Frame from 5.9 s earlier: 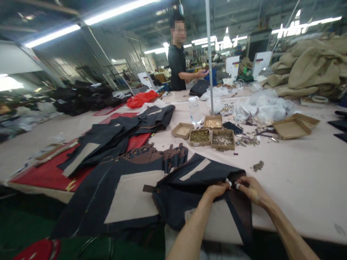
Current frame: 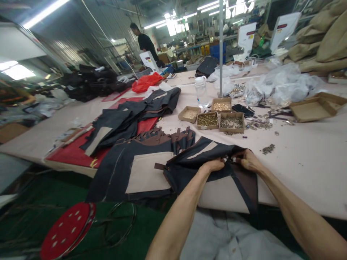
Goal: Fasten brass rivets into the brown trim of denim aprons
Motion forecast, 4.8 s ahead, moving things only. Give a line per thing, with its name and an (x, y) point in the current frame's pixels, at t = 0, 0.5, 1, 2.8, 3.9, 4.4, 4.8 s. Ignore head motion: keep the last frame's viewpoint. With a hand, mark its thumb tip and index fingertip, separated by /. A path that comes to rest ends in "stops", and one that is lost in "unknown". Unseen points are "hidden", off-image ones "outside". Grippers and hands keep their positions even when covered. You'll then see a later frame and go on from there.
dark denim apron with brown trim: (211, 172) (212, 173) (212, 170) (210, 173) (211, 180) (210, 175) (209, 172)
right hand: (237, 160)/(233, 159) (236, 163)/(234, 162) (235, 160)/(235, 162) (262, 155)/(261, 155) (224, 163)/(228, 165) unknown

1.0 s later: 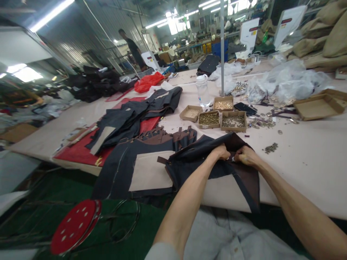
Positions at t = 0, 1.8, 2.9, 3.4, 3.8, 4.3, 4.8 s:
dark denim apron with brown trim: (214, 169) (211, 172) (212, 179) (211, 174) (210, 171) (211, 173) (213, 180)
left hand: (226, 159)/(225, 152) (226, 161)/(223, 157) (219, 166)/(221, 164) unknown
right hand: (236, 159)/(236, 161) (264, 154)/(263, 154) (226, 162)/(229, 164) unknown

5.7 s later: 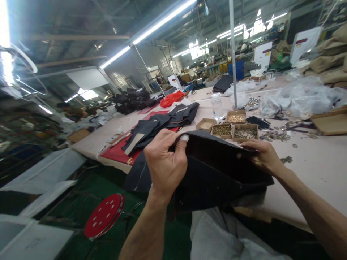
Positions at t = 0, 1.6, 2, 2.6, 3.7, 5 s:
dark denim apron with brown trim: (220, 170) (229, 169) (235, 179) (242, 182) (228, 176) (228, 178)
left hand: (187, 138)/(190, 140) (193, 161)/(193, 155) (207, 170)/(214, 162) (235, 171)/(236, 168) (240, 181)/(249, 182) (243, 184)/(242, 184)
right hand: (247, 156)/(242, 149) (257, 156)/(250, 148) unknown

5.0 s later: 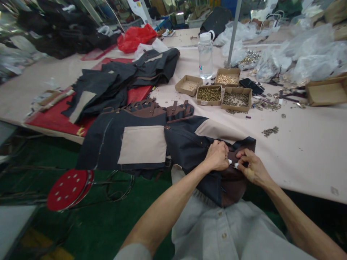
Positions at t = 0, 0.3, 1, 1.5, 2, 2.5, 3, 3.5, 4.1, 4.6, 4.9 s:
dark denim apron with brown trim: (210, 155) (209, 154) (199, 149) (202, 156) (204, 154) (207, 154) (208, 156) (206, 154) (201, 157) (202, 155) (203, 160)
left hand: (226, 161)/(225, 162) (227, 161)/(227, 159) (218, 161)/(220, 157) (221, 162)/(221, 157) (226, 161)/(224, 157) (224, 162)/(226, 158) (224, 162)/(225, 158) (221, 161)/(224, 157) (218, 158)/(221, 154) (219, 159)/(221, 155) (222, 153)/(221, 153)
right hand: (239, 165)/(239, 168) (239, 165)/(239, 167) (261, 134)/(259, 133) (261, 136)/(263, 140) (264, 138)/(266, 140) (247, 161)/(244, 160) (236, 165)/(234, 165) (234, 164)/(233, 164) (243, 151)/(243, 149) unknown

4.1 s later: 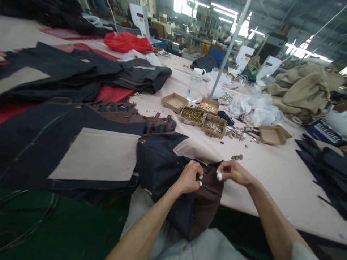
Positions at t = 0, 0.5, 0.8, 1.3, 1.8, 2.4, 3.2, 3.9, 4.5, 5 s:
dark denim apron with brown trim: (180, 179) (181, 178) (184, 182) (188, 185) (188, 186) (189, 187) (190, 187) (189, 185) (188, 185) (190, 184)
small metal buckle: hidden hidden (242, 148) (209, 185) (205, 188) (207, 186) (208, 191) (208, 190) hidden hidden
left hand: (197, 182)/(201, 178) (198, 183)/(201, 179) (204, 177)/(203, 176) (211, 182)/(207, 184) (206, 186)/(204, 188) (207, 187)/(205, 188) (209, 192)/(206, 191) (208, 199)/(209, 192) (204, 215)/(207, 205) (193, 189)/(198, 184)

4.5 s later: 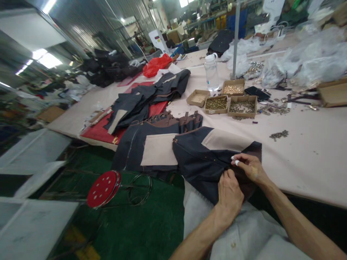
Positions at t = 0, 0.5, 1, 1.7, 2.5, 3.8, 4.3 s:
left hand: (234, 185)/(236, 178) (218, 164)/(222, 161) (223, 166)/(226, 162) (228, 162)/(225, 160) (233, 168)/(233, 166) (236, 171)/(238, 170) (234, 169)/(236, 166)
right hand: (235, 162)/(233, 159) (236, 166)/(233, 164) (234, 168)/(233, 167) (237, 165)/(233, 162) (238, 165)/(238, 163) (249, 170)/(246, 167) (249, 172)/(246, 169)

